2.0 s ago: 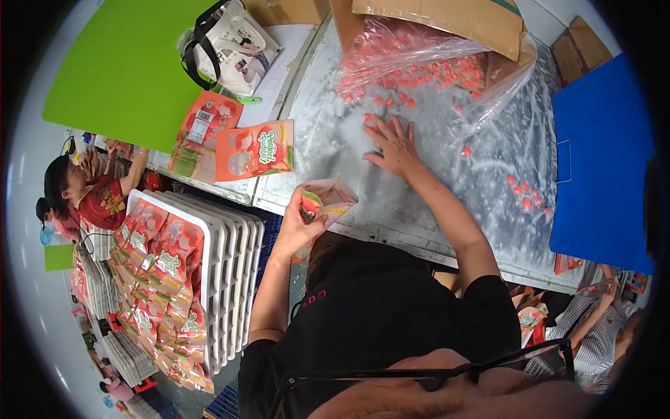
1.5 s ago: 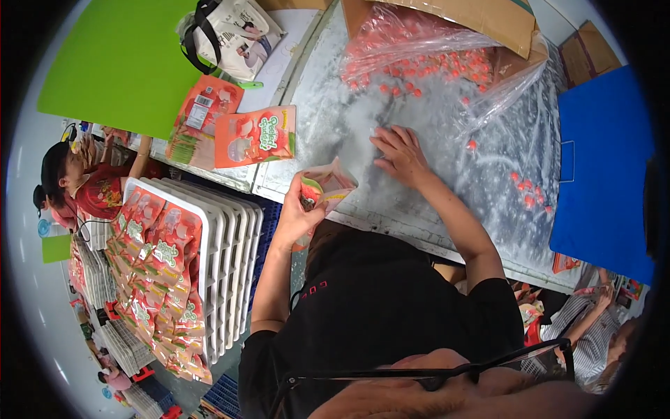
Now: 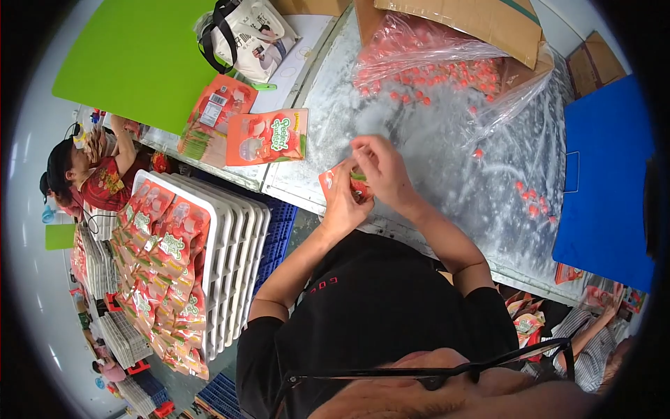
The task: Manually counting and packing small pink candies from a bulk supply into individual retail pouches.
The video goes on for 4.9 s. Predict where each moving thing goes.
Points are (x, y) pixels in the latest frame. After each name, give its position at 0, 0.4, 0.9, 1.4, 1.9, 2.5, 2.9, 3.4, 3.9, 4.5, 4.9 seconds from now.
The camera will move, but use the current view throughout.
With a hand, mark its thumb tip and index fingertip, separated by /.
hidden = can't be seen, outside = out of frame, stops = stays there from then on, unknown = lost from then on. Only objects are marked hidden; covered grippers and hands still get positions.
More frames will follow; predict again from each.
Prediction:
red candy pouch: (343, 183) (349, 167) (329, 173) (333, 180) (337, 176) (316, 174) (339, 172) (348, 166) (344, 159) (332, 173) (330, 175)
handful of pink candies: hidden hidden hidden (395, 155) (381, 166) (387, 158) (393, 151) (370, 156) hidden hidden hidden
left hand: (369, 197)/(356, 161) (356, 187)/(341, 154) (341, 191)/(319, 159) (343, 197)/(322, 162) (343, 194)/(324, 160) (325, 190)/(303, 160) (347, 192)/(334, 158) (365, 190)/(353, 152) (354, 183)/(335, 148) (343, 190)/(322, 157) (339, 193)/(318, 160)
right hand: (357, 154)/(355, 147) (377, 111)/(378, 100) (382, 127)/(382, 112) (404, 162)/(412, 133) (377, 176)/(373, 145) (355, 203)/(349, 191) (391, 134)/(383, 134) (370, 139)/(364, 129) (409, 87)/(414, 77) (451, 142)/(444, 128) (425, 177)/(424, 156)

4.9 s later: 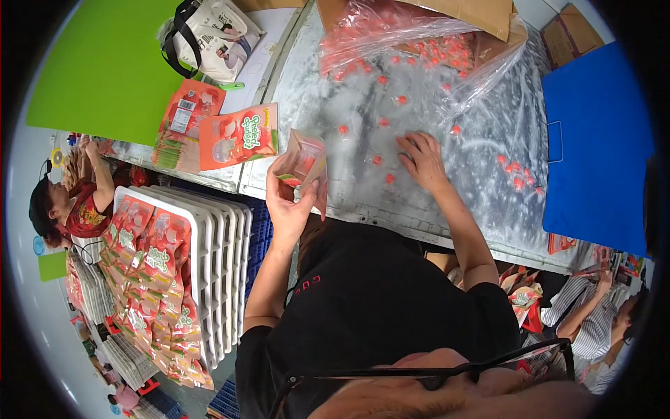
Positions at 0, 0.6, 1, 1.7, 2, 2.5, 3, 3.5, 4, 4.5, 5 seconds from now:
red candy pouch: (304, 168) (301, 170) (288, 169) (296, 169) (320, 162) (333, 152) (331, 151) (337, 183) (335, 180) (357, 197) (343, 186)
handful of pink candies: (389, 159) (389, 158) (371, 160) (376, 147) (379, 139) (359, 144) hidden hidden hidden hidden hidden
left hand: (315, 185)/(289, 154) (314, 186)/(287, 156) (303, 182)/(274, 155) (307, 189)/(283, 160) (328, 185)/(309, 153) (344, 176)/(325, 143) (351, 185)/(294, 144) (349, 204)/(342, 184) (353, 196)/(348, 184) (352, 193)/(352, 187) (331, 174)/(336, 167)
right hand: (403, 159)/(399, 139) (400, 124)/(386, 126) (368, 180)/(361, 147) (350, 188)/(346, 177) (376, 128)/(376, 130) (366, 116)/(360, 113) (347, 173)/(343, 159) (360, 199)/(350, 186) (351, 199)/(351, 189) (363, 197)/(365, 195) (362, 161)/(358, 154)

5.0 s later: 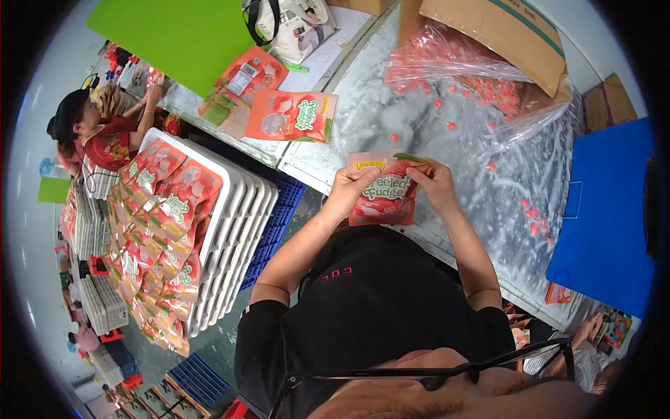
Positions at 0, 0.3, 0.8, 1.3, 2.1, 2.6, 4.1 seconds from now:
red candy pouch: (384, 190) (383, 191) (334, 178) (156, 189) hidden hidden hidden
clear plastic liner bag: (471, 78) (471, 78) (471, 78) (471, 78) (476, 81) (482, 67) (478, 103)
left hand: (377, 174)/(382, 169) (375, 171)/(384, 168) (302, 160)/(322, 159) (147, 200)/(136, 206) (421, 104)/(429, 74) outside (456, 72)/(450, 79)
right hand: (407, 171)/(404, 164) (397, 172)/(393, 166) (356, 139)/(347, 139) (448, 94)/(439, 91) (461, 115)/(457, 111) (505, 73)/(511, 63) (559, 110)/(562, 117)

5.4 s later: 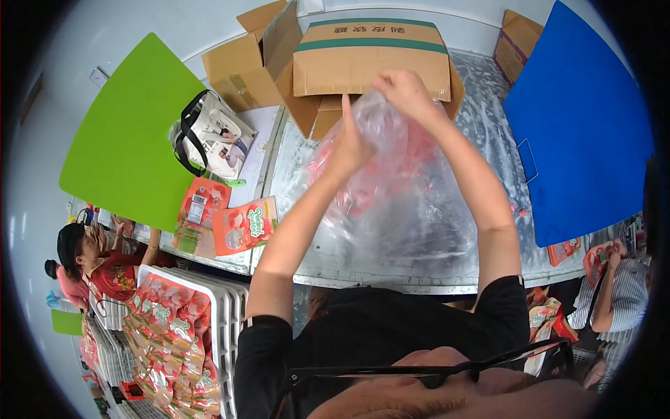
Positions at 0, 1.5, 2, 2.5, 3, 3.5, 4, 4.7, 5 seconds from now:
clear plastic liner bag: (385, 173) (399, 76) (281, 103) (273, 177) (279, 166) (292, 184) (277, 168) (227, 11) (247, 32)
left hand: (368, 138)/(350, 98) (125, 28)/outside (274, 134)/(301, 134) (289, 163)/(269, 123) (252, 156)/(271, 133) (291, 172)/(306, 156) (293, 173)/(303, 169) (281, 223)/(258, 207) (284, 236)/(267, 228)
right hand: (374, 82)/(380, 88) outside (301, 57)/(297, 39) (321, 232)/(316, 217) (305, 196)/(300, 180) (311, 183)/(300, 163) (295, 182)/(286, 162) (240, 12)/outside (260, 29)/(260, 18)

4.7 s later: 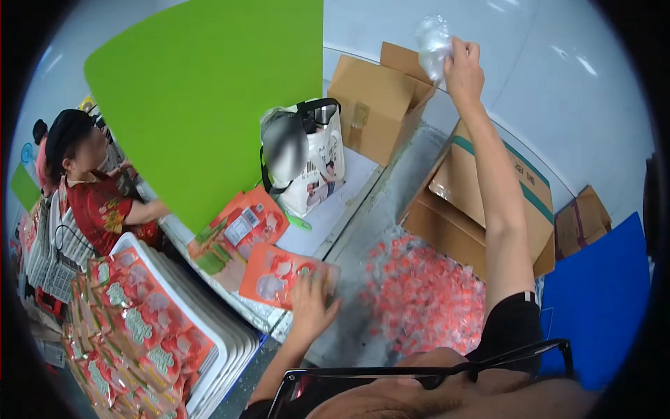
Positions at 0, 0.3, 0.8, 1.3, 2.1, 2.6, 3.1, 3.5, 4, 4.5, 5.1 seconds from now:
red candy pouch: (288, 278) (287, 282) (289, 274) (328, 325) (350, 377) (378, 335) (384, 329) (390, 323) (397, 315) (333, 356) (329, 371)
clear plastic liner bag: (434, 47) (411, 74) hidden hidden hidden hidden hidden hidden hidden hidden hidden
handful of pink candies: hidden hidden hidden hidden hidden hidden hidden hidden hidden (388, 338) (399, 354)
left hand: (340, 302)/(327, 275) (326, 309)/(313, 293) (321, 293)/(311, 296) (349, 341)/(345, 346) (365, 385)/(379, 354) (397, 337)/(403, 321) (398, 315)/(389, 300) (411, 297)/(394, 286) (413, 306)/(412, 294) (349, 355)/(336, 313) (343, 369)/(339, 334)
right hand: (446, 61)/(453, 46) (426, 84)/(432, 73) (364, 314)/(357, 300) (342, 363)/(339, 349) (413, 365)/(427, 345) (499, 225)/(502, 206) (456, 228)/(463, 219) (460, 215)/(468, 203) (417, 323)/(423, 303) (389, 329)/(397, 305) (425, 332)/(427, 317)

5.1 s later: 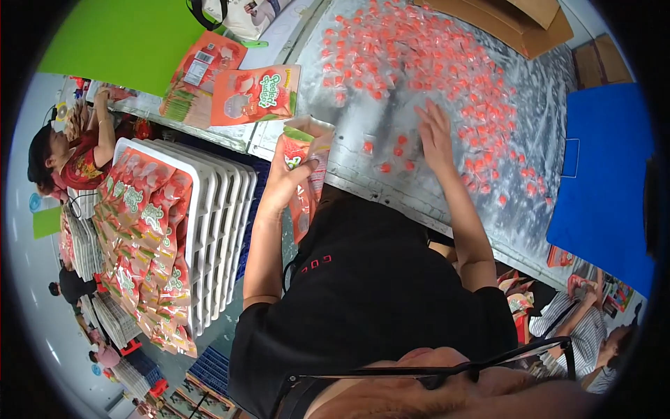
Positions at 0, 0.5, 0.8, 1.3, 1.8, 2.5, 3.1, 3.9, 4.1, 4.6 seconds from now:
red candy pouch: (305, 175) (308, 172) (309, 171) (318, 168) (323, 161) (320, 162) (296, 156) stops
handful of pink candies: (393, 154) (392, 155) (393, 154) (379, 149) (361, 143) (335, 157) hidden hidden hidden hidden
left hand: (313, 166)/(301, 127) (314, 172)/(305, 129) (315, 176)/(306, 130) (324, 181)/(318, 134) (351, 179)/(337, 131) (351, 170)/(332, 127) (316, 161)/(274, 130) (306, 167)/(269, 134) (311, 168)/(274, 130) (316, 170)/(278, 130)
right hand: (417, 125)/(416, 107) (402, 166)/(405, 140) (402, 156)/(405, 127) (365, 168)/(363, 150) (362, 129)/(355, 128) (334, 132)/(325, 114) (354, 123)/(350, 98) (347, 146)/(345, 120) (341, 152)/(337, 125) (339, 146)/(339, 122)

